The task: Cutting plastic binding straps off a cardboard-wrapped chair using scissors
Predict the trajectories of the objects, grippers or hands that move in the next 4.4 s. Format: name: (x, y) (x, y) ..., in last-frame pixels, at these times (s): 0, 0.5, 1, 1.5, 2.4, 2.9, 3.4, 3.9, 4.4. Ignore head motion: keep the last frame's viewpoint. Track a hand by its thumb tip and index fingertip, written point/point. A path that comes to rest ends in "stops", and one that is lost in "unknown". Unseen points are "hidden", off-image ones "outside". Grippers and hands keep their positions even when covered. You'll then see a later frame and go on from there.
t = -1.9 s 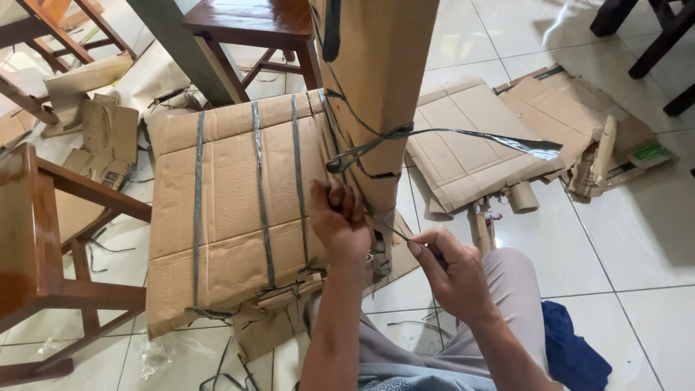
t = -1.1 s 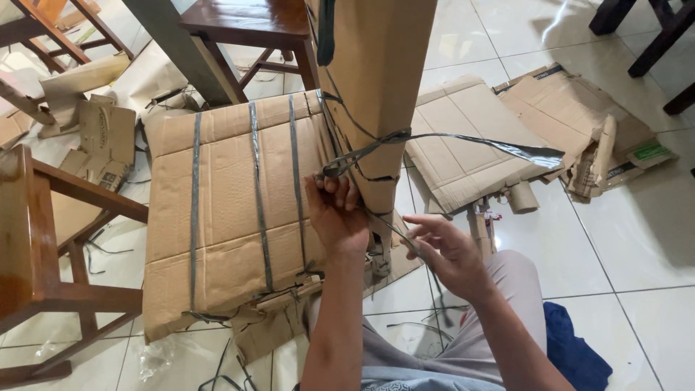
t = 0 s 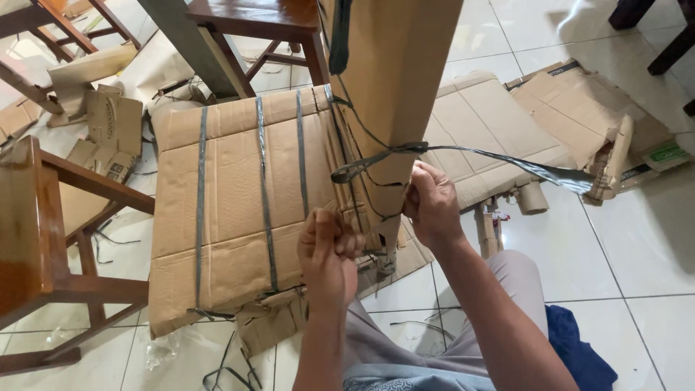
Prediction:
left hand: (318, 210)/(332, 238) (317, 171)/(326, 196) (300, 170)/(319, 187) (385, 229)/(371, 221) (385, 251)/(383, 215) (376, 222)/(380, 223) (377, 224)/(380, 222) (378, 235)/(378, 233) (342, 225)/(345, 223)
right hand: (409, 167)/(422, 192) (411, 172)/(397, 188) (417, 201)/(402, 215) (421, 206)/(402, 217) (396, 261)/(385, 262) (399, 224)/(397, 217) (392, 231)/(389, 230) (390, 239)/(388, 236) (423, 218)/(422, 217)

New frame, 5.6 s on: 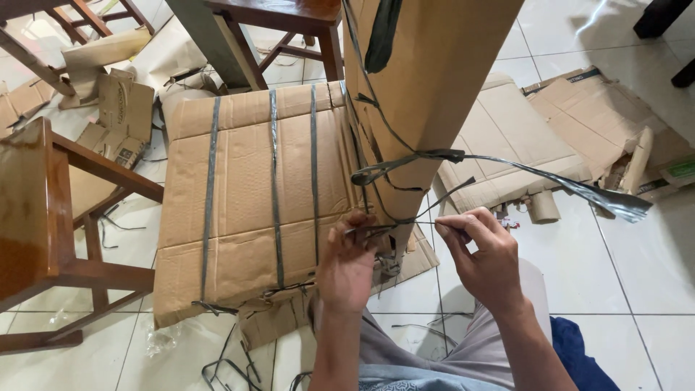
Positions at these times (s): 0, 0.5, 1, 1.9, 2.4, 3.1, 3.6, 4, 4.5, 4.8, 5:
dark plastic binding strap: (406, 220) (407, 220) (409, 221) (397, 218) (396, 223) (400, 228) (394, 224) (395, 218) (402, 215) (391, 213) (391, 213)
left hand: (332, 228)/(351, 233) (340, 209)/(350, 215) (345, 185)/(351, 202) (363, 146)/(358, 171) (355, 149)/(354, 172) (395, 224)/(370, 198) (374, 228)/(366, 226) (371, 249)/(358, 228) (419, 229)/(373, 193) (404, 242)/(374, 205) (393, 259)/(362, 222)
right hand: (438, 226)/(437, 221) (447, 262)/(447, 254) (456, 243)/(443, 250) (427, 240)/(425, 243) (437, 249)/(436, 259) (470, 256)/(463, 257) (448, 252)/(443, 250) (442, 254)/(441, 250) (433, 270)/(428, 271) (418, 280)/(414, 283) (421, 284)/(417, 287)

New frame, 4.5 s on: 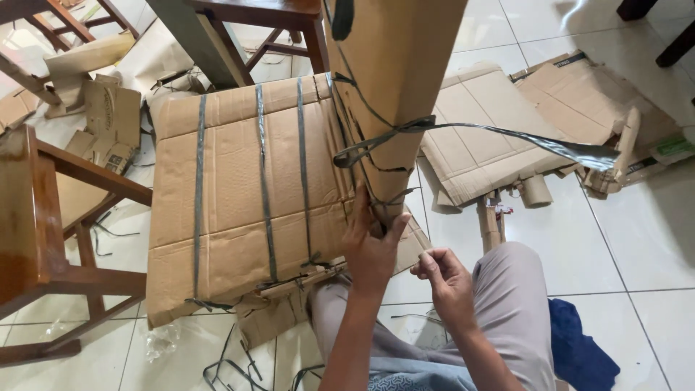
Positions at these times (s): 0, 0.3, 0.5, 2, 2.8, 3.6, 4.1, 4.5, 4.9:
left hand: (408, 218)/(360, 185) (394, 232)/(362, 196) (384, 250)/(351, 214) (329, 264)/(301, 240) (345, 263)/(313, 234) (323, 292)/(318, 281) (331, 353)/(324, 341) outside outside
right hand: (424, 260)/(420, 261) (411, 271)/(406, 274) (415, 275)/(411, 278) (382, 230)/(394, 209) (381, 210)/(393, 199) (391, 193)/(400, 187) (389, 190)/(401, 196) (375, 228)/(374, 218) (336, 373)/(326, 346)

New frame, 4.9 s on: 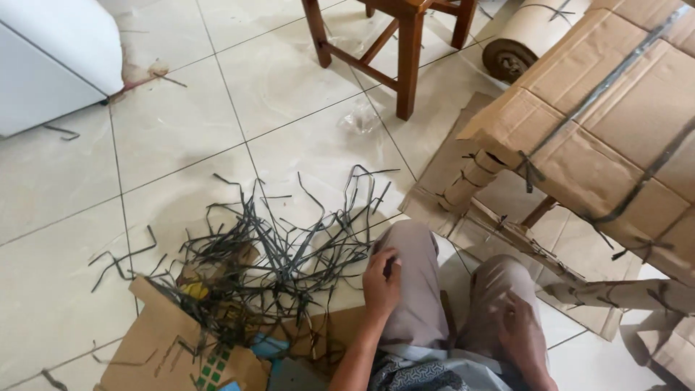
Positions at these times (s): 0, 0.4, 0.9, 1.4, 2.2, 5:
dark plastic binding strap: hidden hidden (355, 223) (365, 234) (397, 240) (501, 267)
left hand: (397, 266)/(396, 253) (360, 287)/(357, 281) (377, 272)/(369, 257) (368, 259)/(366, 253) (397, 283)/(398, 275) (387, 246)/(391, 235)
right hand: (500, 313)/(512, 291) (445, 315)/(440, 297) (461, 323)/(461, 321) (459, 325)/(456, 319) (410, 220)/(403, 216) outside

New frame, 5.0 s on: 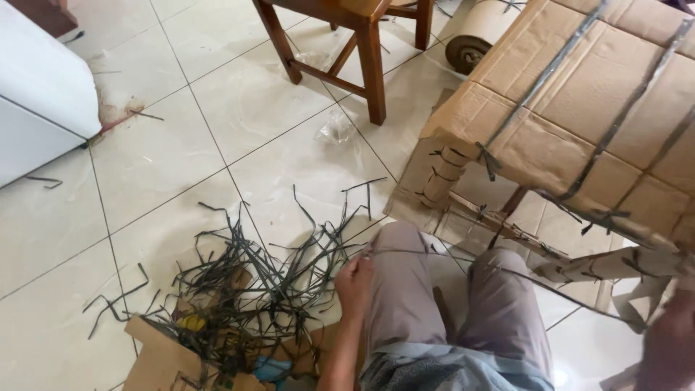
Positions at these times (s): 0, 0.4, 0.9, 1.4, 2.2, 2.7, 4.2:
dark plastic binding strap: (478, 263) (492, 265) (507, 281) (665, 369) outside hidden hidden
left hand: (366, 260)/(369, 248) (440, 287)/(439, 278) (501, 328)/(502, 326) outside outside unknown
right hand: outside/(672, 264) (526, 300)/(530, 290) (517, 334)/(517, 325) outside unknown

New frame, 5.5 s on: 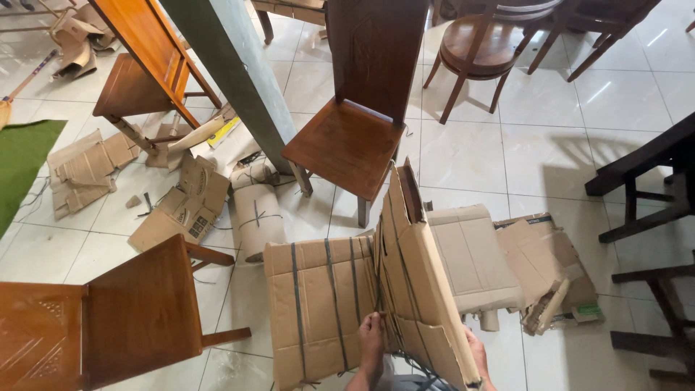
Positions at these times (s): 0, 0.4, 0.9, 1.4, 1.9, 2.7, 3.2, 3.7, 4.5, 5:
dark plastic binding strap: (386, 261) (417, 378) outside outside outside outside outside outside outside (436, 389)
left hand: (375, 314)/(386, 314) (395, 370)/(404, 365) outside outside outside outside outside outside outside outside
right hand: (458, 339)/(450, 325) (470, 390)/(460, 388) outside outside outside outside outside outside outside outside

